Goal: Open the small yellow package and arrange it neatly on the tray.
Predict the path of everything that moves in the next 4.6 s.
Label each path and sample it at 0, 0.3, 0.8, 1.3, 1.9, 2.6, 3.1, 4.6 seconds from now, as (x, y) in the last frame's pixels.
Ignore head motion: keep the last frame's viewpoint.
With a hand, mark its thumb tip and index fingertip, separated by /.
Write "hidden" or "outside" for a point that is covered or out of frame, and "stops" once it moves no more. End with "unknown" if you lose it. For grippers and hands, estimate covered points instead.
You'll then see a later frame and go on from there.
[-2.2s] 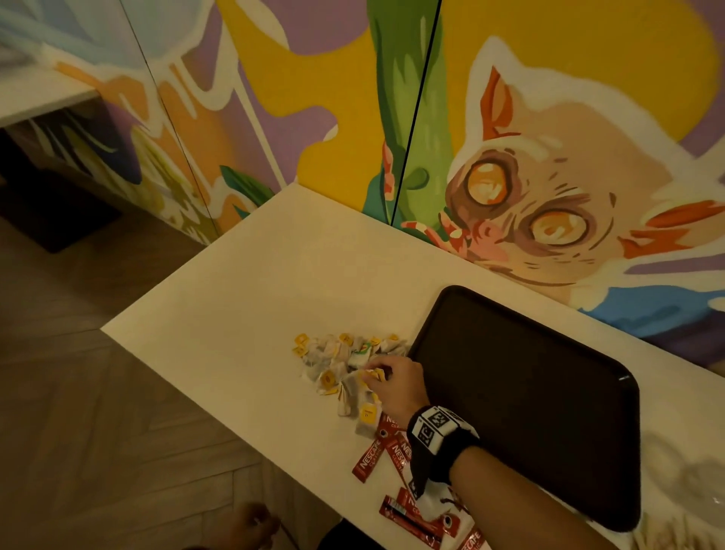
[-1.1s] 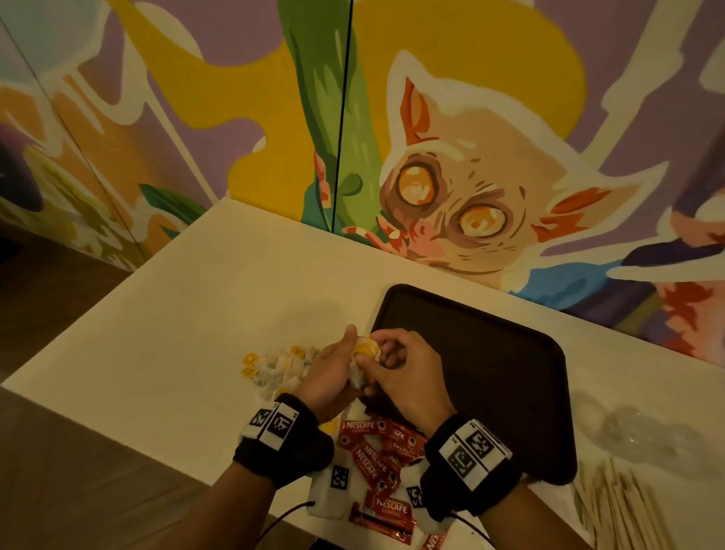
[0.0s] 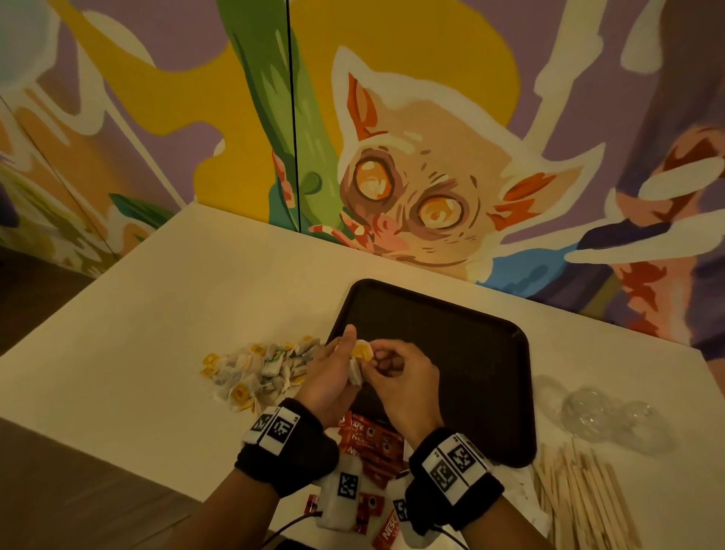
handful of yellow-tagged tea bags: (358, 361) (353, 365) (349, 363) (343, 356) (336, 346) (318, 331) (324, 331) (307, 313)
yellow-tagged tea bag: hidden hidden hidden hidden hidden (363, 356) (370, 359) (370, 291)
yellow-tagged tea bag: hidden hidden hidden hidden hidden hidden (353, 337) (327, 323)
left hand: (352, 329)/(367, 339) (352, 333)/(369, 343) (347, 334)/(360, 341) (350, 340)/(352, 341) (347, 332)/(339, 330) (346, 330)/(338, 327) (345, 332)/(356, 320) (323, 311)/(330, 310)
right hand: (357, 361)/(365, 345) (352, 360)/(357, 356) (363, 351)/(360, 349) (359, 346)/(365, 336) (353, 348)/(358, 348) (364, 350)/(361, 338) (373, 353)/(364, 347) (373, 294)/(373, 292)

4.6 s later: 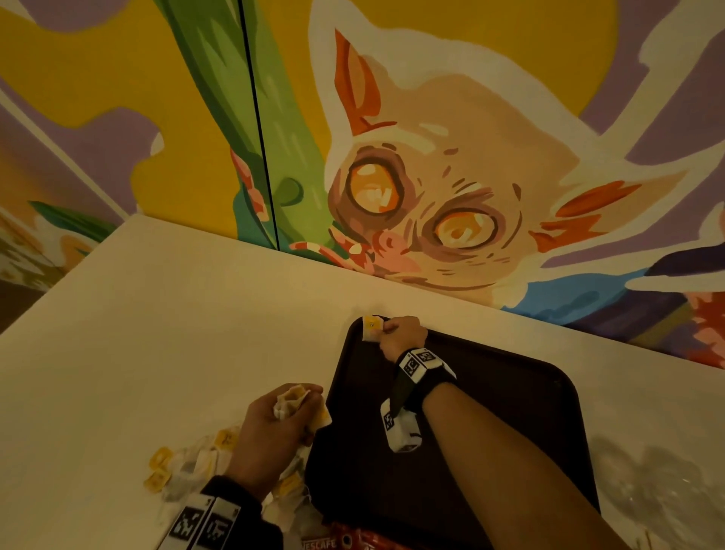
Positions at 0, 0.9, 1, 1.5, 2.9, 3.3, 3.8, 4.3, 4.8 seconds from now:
handful of yellow-tagged tea bags: (291, 401) (318, 407) (321, 416) (313, 457) (361, 490) (336, 431) (298, 414) (297, 414) (313, 411)
yellow-tagged tea bag: (321, 415) (358, 405) (362, 413) (382, 461) (414, 485) (382, 422) (392, 339) (390, 331) (392, 331)
left hand: (314, 395)/(325, 394) (349, 398)/(353, 388) (354, 403)/(360, 395) (349, 440)/(361, 436) (407, 493)/(414, 479) (370, 420)/(368, 407) (319, 400)/(337, 395) (316, 402)/(332, 396) (334, 400)/(351, 398)
right hand: (377, 334)/(376, 329) (373, 372)/(366, 373) (369, 410)/(366, 398) (397, 458)/(392, 447) (416, 453)/(406, 451) (395, 431)/(375, 417) (394, 335)/(393, 334) (394, 332)/(399, 331) (399, 326)/(407, 324)

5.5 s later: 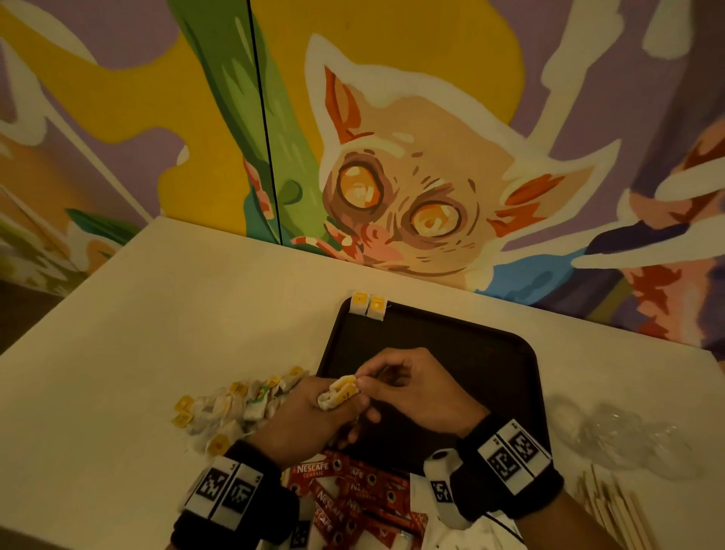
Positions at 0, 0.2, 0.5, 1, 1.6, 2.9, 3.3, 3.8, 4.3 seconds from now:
handful of yellow-tagged tea bags: (338, 392) (339, 406) (335, 407) (350, 394) (349, 398) (282, 366) (280, 365) (281, 362) (322, 372)
yellow-tagged tea bag: hidden (362, 388) (389, 373) (379, 393) (385, 411) (355, 310) stops
left hand: (366, 394)/(375, 416) (365, 406)/(378, 415) (356, 402)/(375, 383) (382, 391)/(386, 384) (373, 406)/(387, 399) (297, 349)/(317, 349) (294, 350)/(314, 351) (296, 351)/(316, 351) (344, 364)/(351, 383)
right hand: (360, 380)/(355, 376) (374, 382)/(368, 381) (399, 366)/(395, 361) (389, 395)/(378, 382) (402, 383)/(393, 378) (358, 310)/(361, 313) (353, 310)/(355, 310) (360, 309)/(368, 305) (330, 337)/(327, 337)

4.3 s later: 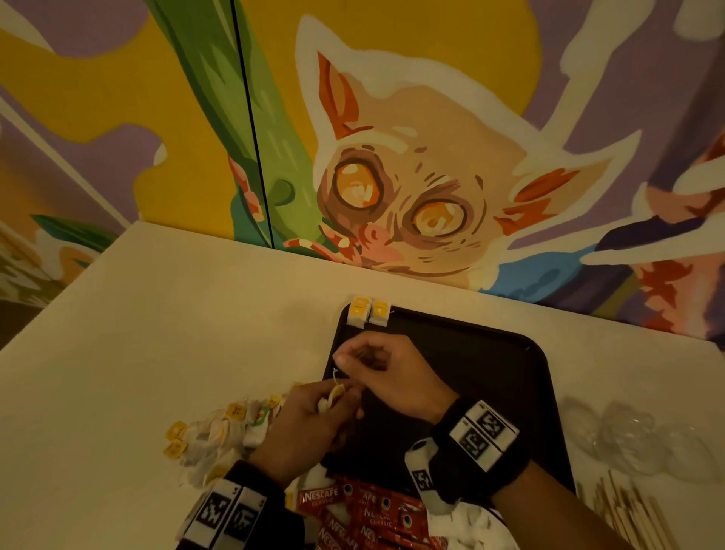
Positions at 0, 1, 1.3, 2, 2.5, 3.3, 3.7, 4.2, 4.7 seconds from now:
handful of yellow-tagged tea bags: (331, 398) (348, 439) (356, 444) hidden hidden hidden hidden hidden hidden
yellow-tagged tea bag: hidden (411, 463) (406, 468) (421, 477) (418, 421) (382, 322) (377, 319) (381, 311) (381, 311)
yellow-tagged tea bag: hidden hidden hidden hidden hidden (305, 395) (297, 382) (332, 355) (381, 356)
left hand: (355, 387)/(363, 409) (400, 450)/(396, 389) (416, 455)/(410, 459) (421, 473)/(425, 457) (419, 423)/(415, 408) (309, 391)/(315, 358) (300, 375)/(296, 347) (332, 351)/(345, 335) (375, 354)/(380, 341)
right hand: (338, 359)/(334, 357) (407, 432)/(396, 423) (412, 447)/(405, 424) (447, 431)/(436, 429) (421, 415)/(406, 396) (385, 321)/(383, 325) (382, 318)/(381, 320) (375, 318)/(378, 311) (391, 354)/(384, 348)

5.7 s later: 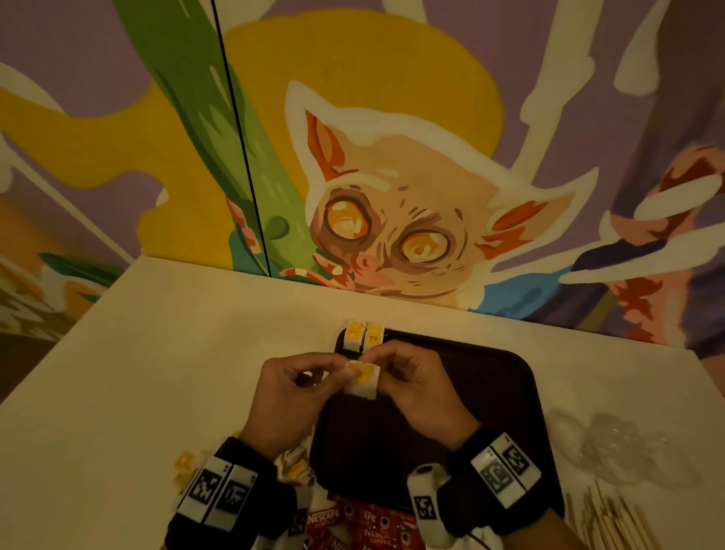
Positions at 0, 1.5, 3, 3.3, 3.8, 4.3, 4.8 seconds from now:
yellow-tagged tea bag: (362, 379) (353, 342) stops
bunch of yellow-tagged tea bags: hidden (260, 452) (230, 450) (230, 451) (264, 441) (263, 412) (286, 401)
left hand: (352, 373)/(354, 366) (275, 448)/(274, 445) (224, 444)/(229, 441) (233, 445)/(232, 431) (265, 403)/(283, 412) (273, 390)/(286, 396) (302, 388)/(315, 406)
right hand: (364, 372)/(357, 361) (356, 345)/(364, 338) (284, 472)/(283, 462) (283, 466)/(279, 469) (263, 425)/(264, 418) (279, 445)/(277, 423) (303, 434)/(309, 416)

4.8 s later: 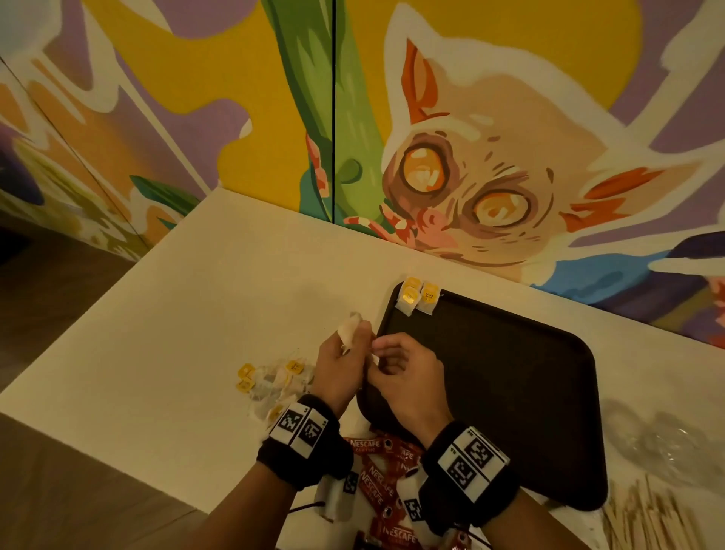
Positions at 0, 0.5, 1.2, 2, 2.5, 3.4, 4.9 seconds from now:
bunch of yellow-tagged tea bags: (350, 330) (321, 324) (338, 316) (354, 331) (352, 325) (342, 330) (369, 348)
yellow-tagged tea bag: (354, 362) (359, 360) (359, 350) (392, 339) (426, 308) (424, 301) (436, 297)
left hand: (367, 320)/(376, 340) (334, 308)/(347, 332) (333, 304)/(351, 326) (395, 331)/(399, 333) (373, 310)/(377, 316) (358, 315)/(361, 328) (374, 310)/(393, 338)
right hand: (363, 362)/(371, 346) (368, 354)/(371, 348) (367, 351)/(367, 340) (401, 335)/(402, 324) (433, 313)/(432, 311) (414, 310)/(419, 308) (397, 341)/(399, 336)

